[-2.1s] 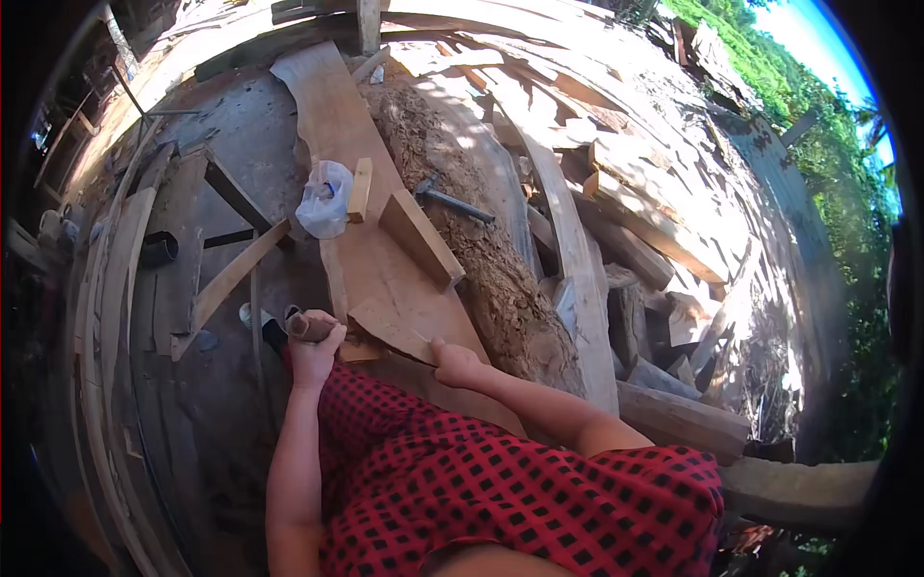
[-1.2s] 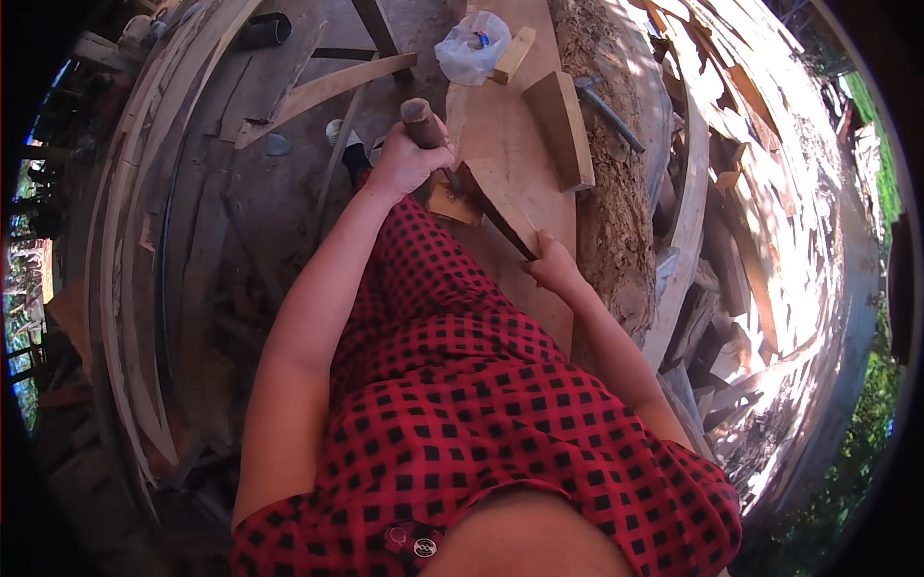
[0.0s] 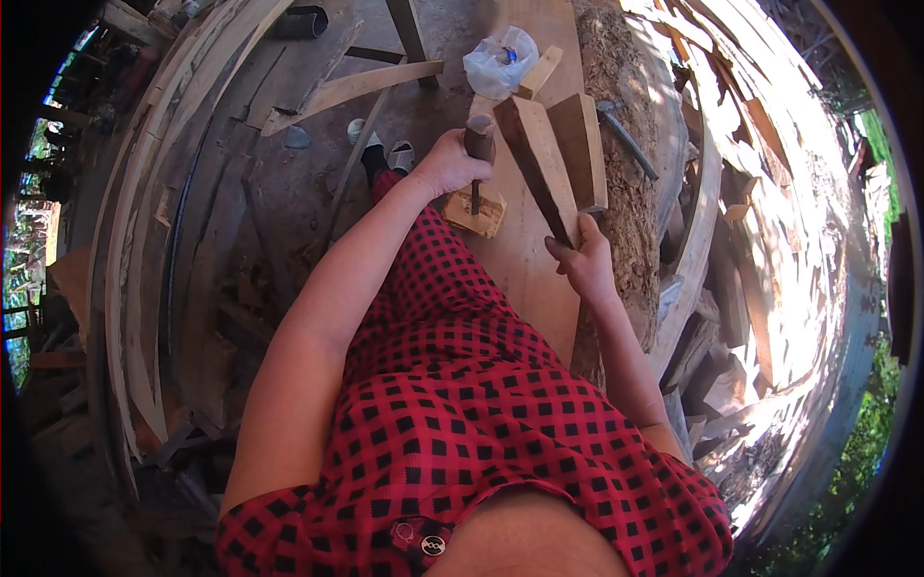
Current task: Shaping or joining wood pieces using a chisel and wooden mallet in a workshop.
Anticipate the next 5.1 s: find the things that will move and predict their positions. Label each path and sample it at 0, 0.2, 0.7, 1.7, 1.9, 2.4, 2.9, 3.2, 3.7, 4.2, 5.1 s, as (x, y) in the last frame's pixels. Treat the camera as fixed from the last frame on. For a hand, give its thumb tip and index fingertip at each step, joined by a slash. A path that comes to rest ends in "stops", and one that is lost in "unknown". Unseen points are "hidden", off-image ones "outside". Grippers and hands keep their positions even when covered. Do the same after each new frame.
wooden-handled chisel: (478, 153) (483, 154) (483, 156) (482, 164) (479, 178) (482, 165) (478, 180) (474, 187) (477, 202) (481, 196) (488, 184)
tapered wooden mallet: (541, 166) (571, 106) (525, 141) (547, 107) (522, 163) (524, 139) (542, 127) (519, 133) (513, 183) (509, 183) (533, 164)
left hand: (488, 172)/(485, 164) (495, 175)/(491, 166) (494, 179)/(492, 170) (494, 185)/(492, 177) (495, 183)/(496, 172) (494, 188)/(493, 175) (492, 203)/(496, 181) (485, 210)/(487, 185) (495, 211)/(503, 190) (500, 209)/(503, 182) (497, 202)/(497, 185)
right hand: (547, 241)/(565, 237) (568, 208)/(595, 196) (575, 213)/(598, 194) (587, 217)/(612, 184) (584, 234)/(604, 204) (583, 236)/(604, 198) (567, 244)/(591, 200) (571, 242)/(591, 197) (579, 262)/(587, 218) (595, 259)/(593, 211) (577, 258)/(589, 222)

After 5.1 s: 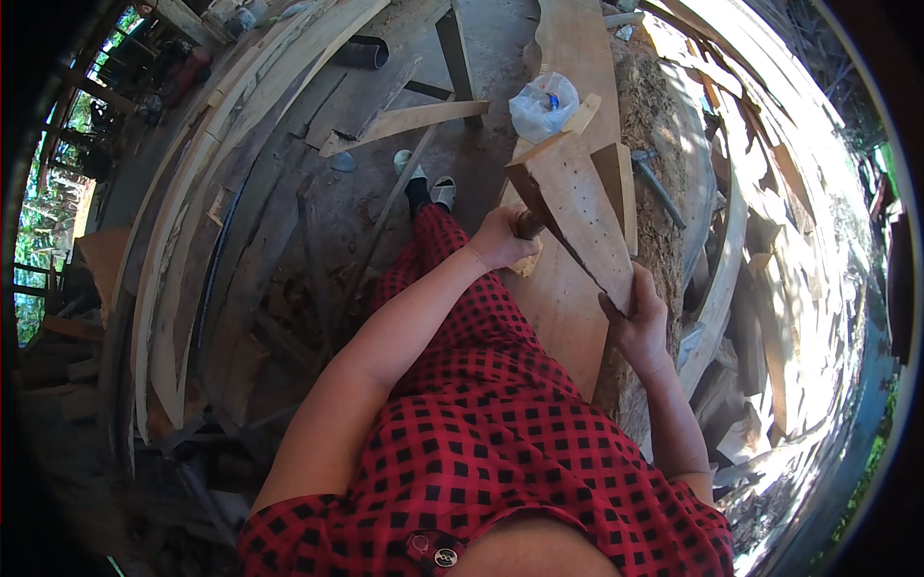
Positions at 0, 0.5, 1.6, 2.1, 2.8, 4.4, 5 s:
wooden-handled chisel: (528, 226) (523, 248) (493, 209) (518, 208) (530, 209) (538, 214) (570, 237)
tapered wooden mallet: (573, 211) (565, 230) (552, 246) (590, 200) (574, 206) (581, 209) (671, 212)
left hand: (536, 244)/(537, 228) (530, 256)/(531, 246) (520, 212)/(511, 215) (541, 219)/(523, 211) (554, 225)/(544, 206) (556, 230)/(543, 210) (569, 244)/(563, 228)
right hand: (607, 301)/(620, 268) (574, 292)/(591, 284) (564, 300)/(575, 291) (592, 285)/(609, 277) (609, 292)/(626, 261) (612, 294)/(632, 260) (637, 307)/(662, 284)

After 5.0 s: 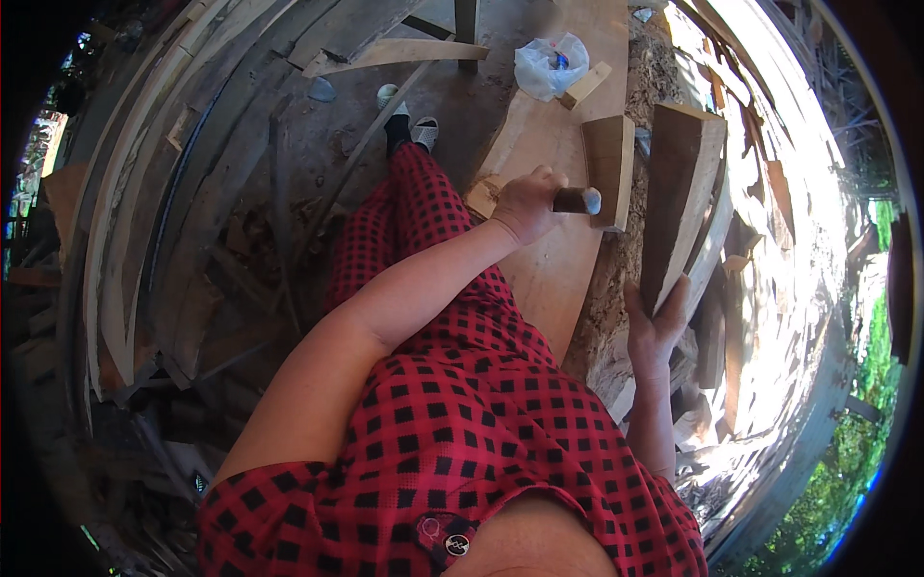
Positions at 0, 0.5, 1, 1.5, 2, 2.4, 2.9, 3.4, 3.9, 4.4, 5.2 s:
wooden-handled chisel: (563, 201) (556, 205) (546, 182) (450, 160) (471, 139) (511, 145) (521, 144) (526, 144) (551, 159) (442, 149) (505, 145)
tapered wooden mallet: (679, 199) (597, 216) (603, 208) (546, 213) (536, 227) (540, 226) (573, 159) (598, 149) (606, 152) (532, 224) (564, 207)
left hand: (561, 207)/(558, 189) (560, 214)/(559, 195) (551, 189)/(546, 173) (479, 159)/(467, 163) (502, 139)/(485, 145) (531, 159)/(513, 155) (545, 162)/(529, 153) (547, 165)/(528, 155) (558, 180)/(541, 164) (479, 146)/(468, 149) (523, 160)/(512, 156)
right hand: (627, 287)/(656, 268) (609, 302)/(630, 282) (594, 298)/(612, 281) (548, 279)/(568, 275) (538, 284)/(556, 280) (540, 280)/(557, 278) (593, 251)/(614, 230) (613, 238)/(633, 227) (599, 244)/(613, 236) (541, 282)/(560, 275) (558, 271)/(571, 274)

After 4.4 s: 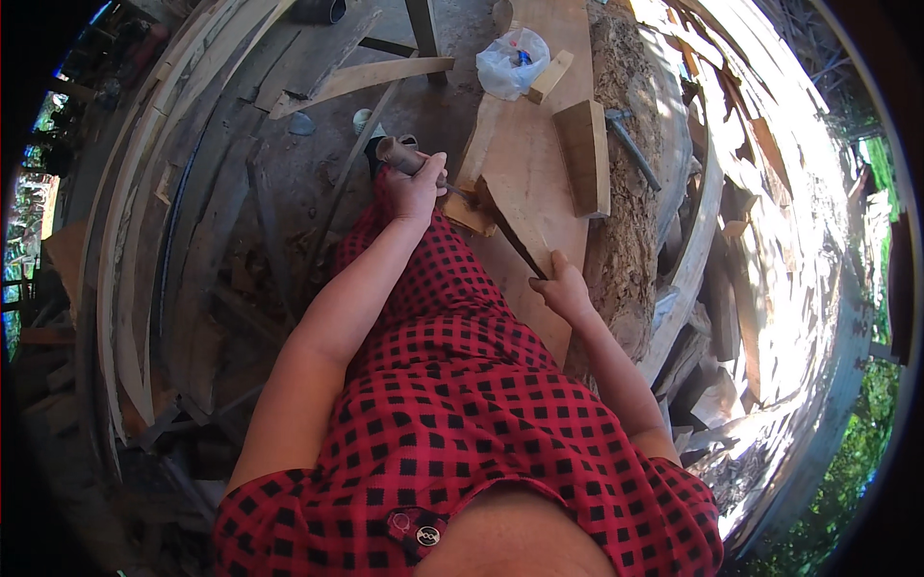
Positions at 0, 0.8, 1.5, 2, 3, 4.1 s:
wooden-handled chisel: (413, 164) (474, 151) (494, 152) (490, 153) (452, 228) (447, 227)
tapered wooden mallet: (515, 224) (540, 202) (599, 91) (541, 133) (537, 249) (537, 249)
left hand: (448, 156)/(438, 161) (493, 162)/(482, 160) (511, 167)/(499, 158) (506, 166)/(494, 156) (475, 227)/(468, 215) (475, 227)/(469, 213)
right hand: (532, 279)/(551, 269) (544, 266)/(558, 267) (591, 211)/(612, 192) (576, 223)/(599, 198) (657, 456)/(504, 360) (775, 527)/(589, 559)

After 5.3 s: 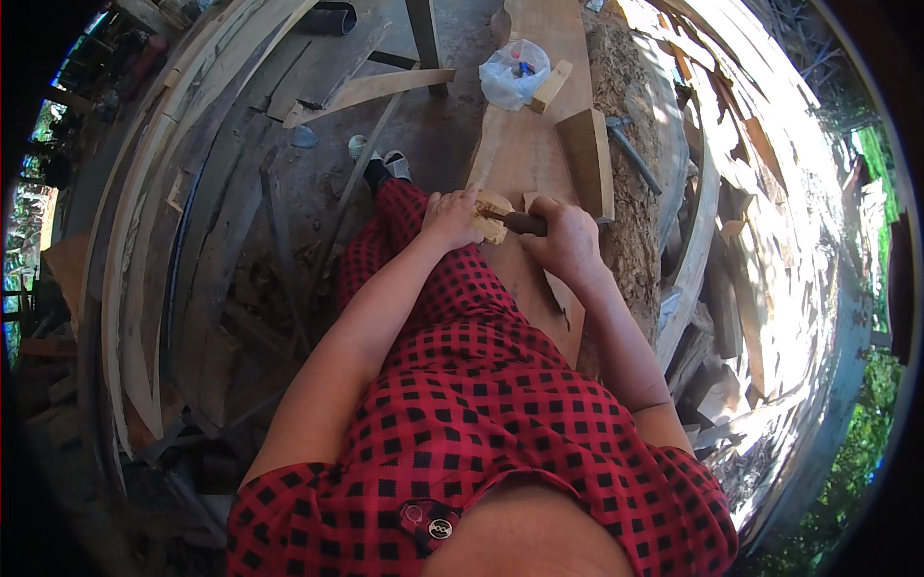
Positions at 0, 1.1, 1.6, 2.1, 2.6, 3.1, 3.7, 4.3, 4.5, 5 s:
wooden-handled chisel: (523, 222) (547, 223) (540, 213) (540, 222) (553, 238) (552, 232) (546, 220) (531, 208) (542, 199) (530, 200)
left hand: (478, 235)/(474, 183) (501, 259)/(479, 211) (497, 260)/(479, 211) (497, 259)/(479, 213) (497, 258)/(478, 213) (493, 249)/(493, 219) (491, 243)/(490, 218) (495, 259)/(482, 206) stops
right hand: (529, 234)/(539, 223) (567, 221)/(579, 208) (559, 209)/(572, 198) (556, 220)/(571, 211) (578, 235)/(583, 235) (579, 235)/(586, 224) (553, 225)/(564, 203) (535, 182)/(559, 191) (553, 166)/(573, 179) (535, 172)/(559, 178)

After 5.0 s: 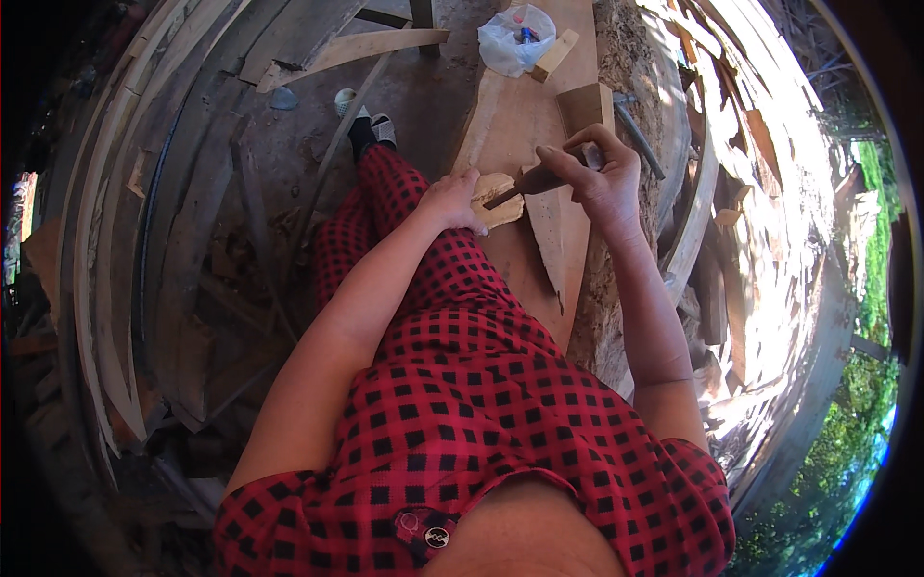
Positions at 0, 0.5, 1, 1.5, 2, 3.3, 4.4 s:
wooden-handled chisel: (537, 179) (512, 177) (514, 171) (481, 147) (479, 143) (482, 138) (493, 146)
tapered wooden mallet: (547, 232) (547, 232) (547, 232) (547, 232) (547, 232) (558, 215) (540, 120)
left hand: (481, 232)/(473, 180) (482, 231)/(474, 179) (481, 233)/(475, 178) (503, 205)/(499, 144) (511, 156)/(500, 138) (505, 156)/(498, 152) (511, 161)/(502, 160)
right hand: (546, 149)/(570, 158) (502, 153)/(531, 159) (505, 143)/(536, 152) (452, 146)/(487, 134) (503, 152)/(519, 132) (556, 274)/(571, 260) (605, 175)/(591, 152)

